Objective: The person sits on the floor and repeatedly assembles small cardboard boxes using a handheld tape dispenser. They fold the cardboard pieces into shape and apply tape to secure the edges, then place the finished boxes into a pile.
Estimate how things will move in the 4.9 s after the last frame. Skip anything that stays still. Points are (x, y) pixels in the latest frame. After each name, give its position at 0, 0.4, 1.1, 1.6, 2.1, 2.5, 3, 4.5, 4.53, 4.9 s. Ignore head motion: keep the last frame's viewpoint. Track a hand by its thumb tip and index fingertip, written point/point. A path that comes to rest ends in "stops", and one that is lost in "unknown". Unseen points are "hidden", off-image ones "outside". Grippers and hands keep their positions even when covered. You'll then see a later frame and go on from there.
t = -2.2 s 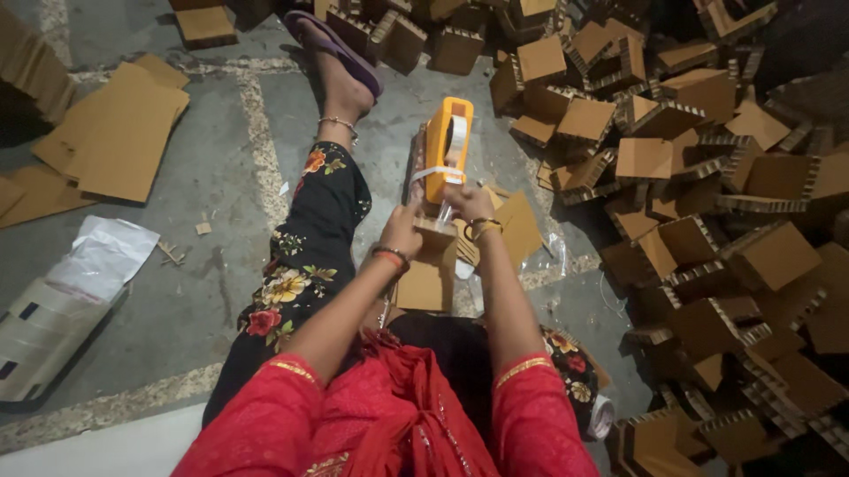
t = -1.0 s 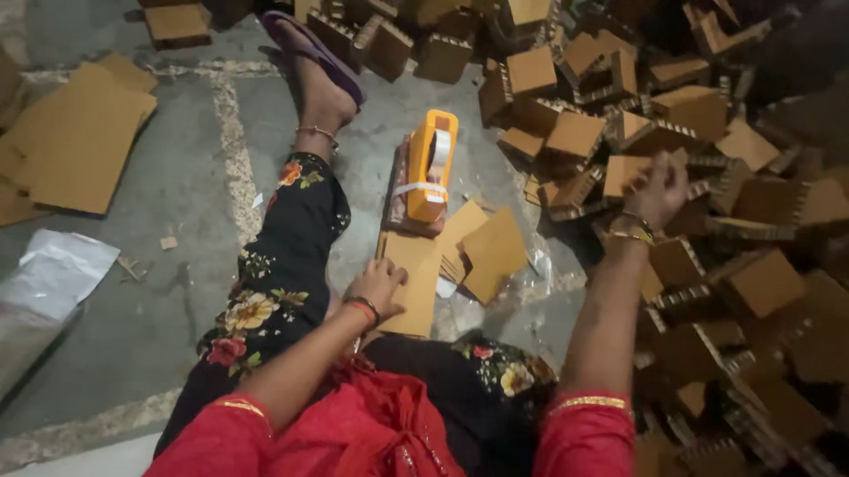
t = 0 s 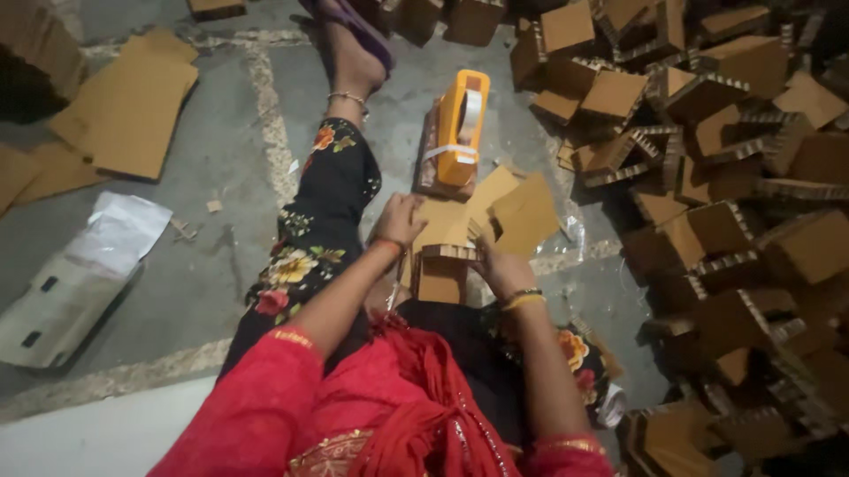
honeycomb cardboard corner piece: (444, 269) (440, 266) (437, 269) (439, 259) (433, 254) (439, 252) (451, 235) (448, 230) stops
small flat cardboard sheet: (527, 215) (527, 215) (529, 215) (557, 214) (455, 266) (429, 280) (435, 276) (436, 254) stops
left hand: (423, 222)/(419, 202) (418, 216)/(417, 195) (432, 252)/(437, 238) (427, 249)/(439, 228) (429, 246)/(443, 229) (426, 255)/(433, 232) (443, 248)/(437, 218) (434, 223)/(447, 201) stops
right hand: (470, 261)/(482, 243) (460, 252)/(447, 238) (472, 238)/(485, 214) (544, 215)/(561, 207) (452, 274)/(461, 252) (445, 255)/(456, 241) (438, 252)/(438, 236) (455, 232)/(471, 240) (456, 231)/(474, 232) (462, 173)/(460, 178)

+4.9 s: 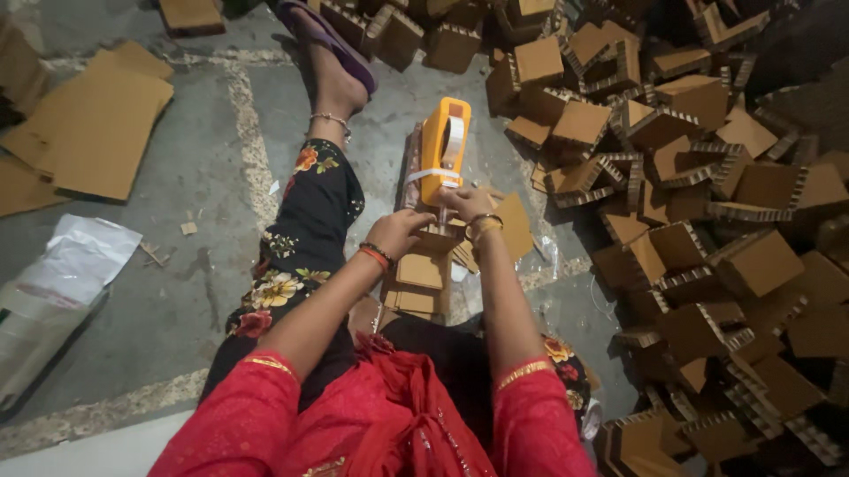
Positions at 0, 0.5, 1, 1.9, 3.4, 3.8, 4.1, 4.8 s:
honeycomb cardboard corner piece: (431, 245) (432, 260) (425, 224) (432, 248) (424, 254) (436, 225) (438, 224) (439, 233)
left hand: (418, 240)/(432, 219) (422, 254)/(439, 249) (399, 247)/(372, 221) (414, 239)/(426, 224) (431, 237)/(449, 216) (418, 223)/(419, 208) stops
right hand: (445, 192)/(443, 196) (457, 236)/(457, 229) (448, 231)/(456, 209) (464, 184)/(460, 193) (444, 263)/(452, 232) (462, 193)/(459, 188) (450, 145)/(455, 153) (442, 234)/(456, 217)

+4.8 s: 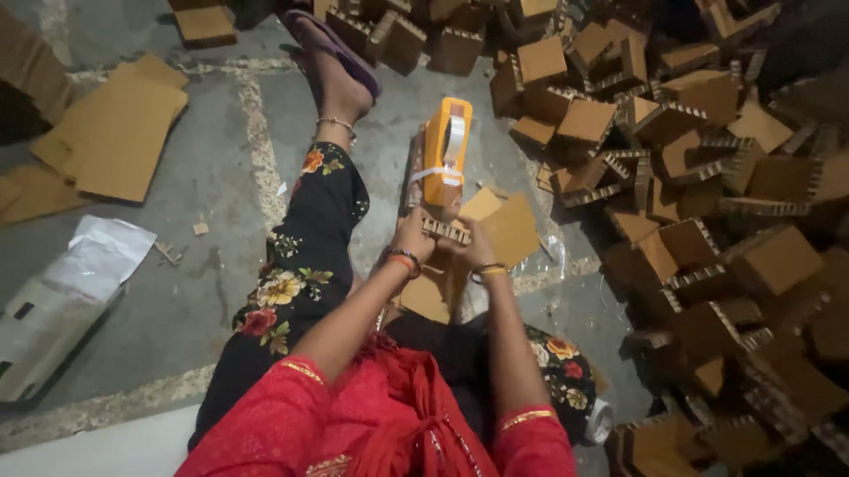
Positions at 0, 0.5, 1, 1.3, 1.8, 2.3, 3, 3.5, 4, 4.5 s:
honeycomb cardboard corner piece: (444, 238) (448, 255) (454, 241) (518, 195) hidden hidden hidden hidden hidden hidden
honeycomb cardboard corner piece: (586, 179) (586, 179) (586, 179) (586, 179) (584, 164) (549, 198) (429, 287) (430, 277) (436, 286) (448, 274)
left hand: (427, 232)/(425, 219) (433, 250)/(435, 230) (429, 243)/(431, 225) (406, 238)/(405, 232) (410, 242)/(407, 243) (420, 281)/(411, 263) (418, 247)/(422, 223) (429, 243)/(424, 216) (441, 224)/(430, 219) (420, 260)/(435, 248)
right hand: (447, 239)/(461, 223) (453, 225)/(446, 230) (475, 250)/(482, 223) (546, 195)/(541, 196) (563, 184)/(577, 159) (551, 219)/(572, 210) (459, 277)/(457, 263) (454, 274)/(457, 263) (456, 277)/(459, 266) (516, 226)/(520, 230)

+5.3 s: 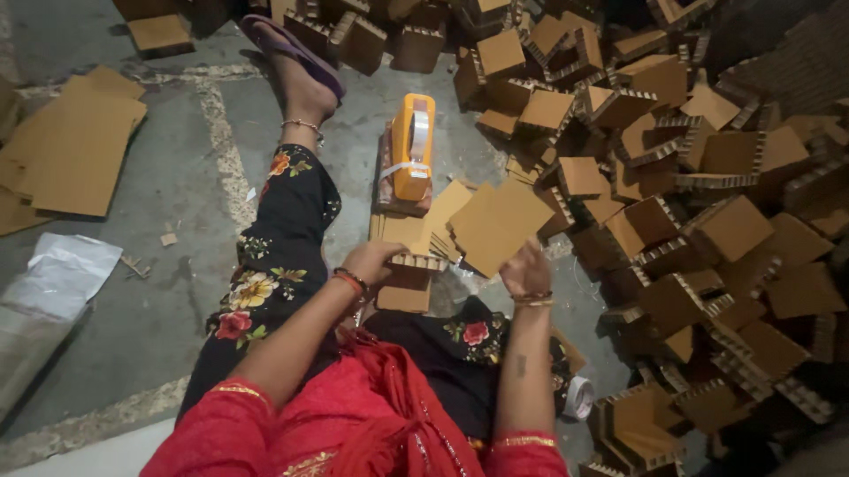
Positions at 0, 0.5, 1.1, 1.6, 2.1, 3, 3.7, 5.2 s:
honeycomb cardboard corner piece: (409, 280) (408, 268) (404, 256) (403, 247) (407, 251) (399, 223) (399, 259) (410, 255)
small flat cardboard sheet: (501, 225) (398, 298) (396, 279) (399, 272) (398, 281) hidden hidden hidden
left hand: (388, 270)/(404, 252) (383, 267)/(402, 251) (380, 247)/(400, 230) (381, 244)/(400, 226) (381, 244)/(401, 229) (368, 229)/(373, 210) (387, 246)/(401, 228) (397, 240)/(408, 233)
right hand: (532, 238)/(513, 224) (412, 272)/(429, 257) (444, 227)/(444, 220) (435, 213)/(430, 222) (412, 247)/(429, 219) (434, 223)/(419, 223) (413, 240)/(417, 227) (420, 228)/(422, 230)

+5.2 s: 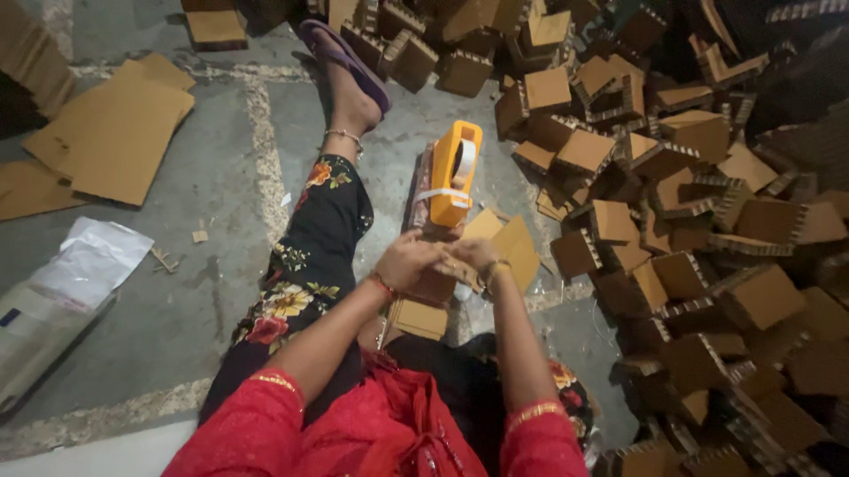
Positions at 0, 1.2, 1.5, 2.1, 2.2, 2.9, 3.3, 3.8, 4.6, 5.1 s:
honeycomb cardboard corner piece: (440, 274) (438, 253) (431, 259) (443, 260) (438, 258) (453, 272) (587, 125) hidden hidden hidden
honeycomb cardboard corner piece: (576, 253) (576, 253) (576, 253) (576, 253) (576, 253) (576, 253) (571, 252) (566, 251) (444, 283) (429, 303)
left hand: (432, 258)/(444, 253) (425, 249)/(436, 237) (428, 245)/(435, 239) (427, 258)/(435, 246) (424, 257)/(433, 246) (431, 273)/(436, 244) (425, 295)/(421, 276) (408, 302)/(410, 262) (400, 291)/(399, 253) (414, 257)/(414, 241)
right hand: (450, 247)/(451, 249) (455, 179)/(465, 193) (451, 250)/(448, 258) (453, 217)/(448, 220) (450, 211)/(450, 212) (474, 280)/(474, 260) (571, 219)/(564, 214) (568, 258)/(590, 253) (462, 276)/(476, 256) (449, 290)/(442, 277)

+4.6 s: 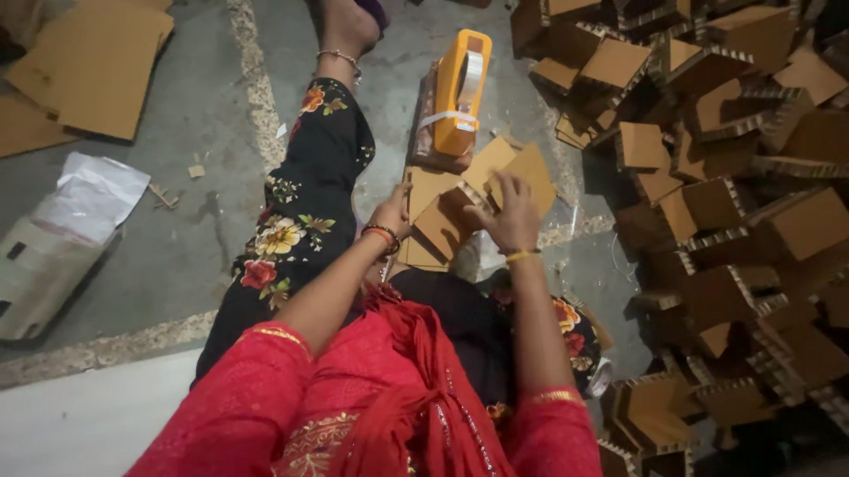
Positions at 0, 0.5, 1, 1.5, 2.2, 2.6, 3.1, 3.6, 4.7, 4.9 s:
honeycomb cardboard corner piece: (454, 219) (436, 239) (435, 239) (440, 240) (436, 229) (450, 231) (447, 216) (449, 204) (454, 227) (454, 231)
small flat cardboard sheet: (529, 179) (529, 179) (529, 179) (526, 192) (505, 204) (431, 255) (432, 241) (436, 229) hidden hidden
left hand: (408, 227)/(408, 188) (423, 193)/(424, 175) (446, 182)/(452, 201) (427, 225)/(442, 212) (426, 220)/(444, 204) (426, 225)/(448, 213) (428, 203)/(448, 188) (429, 198)/(450, 180) (449, 210)/(463, 207) (455, 226)/(462, 222)
right hand: (473, 211)/(488, 190) (458, 226)/(451, 212) (460, 218)/(457, 187) (513, 207)/(546, 198) (500, 227)/(502, 219) (449, 239)/(475, 217) (455, 215)/(468, 184) (482, 146)/(480, 156) (469, 201)/(467, 202) (479, 203)/(478, 193)

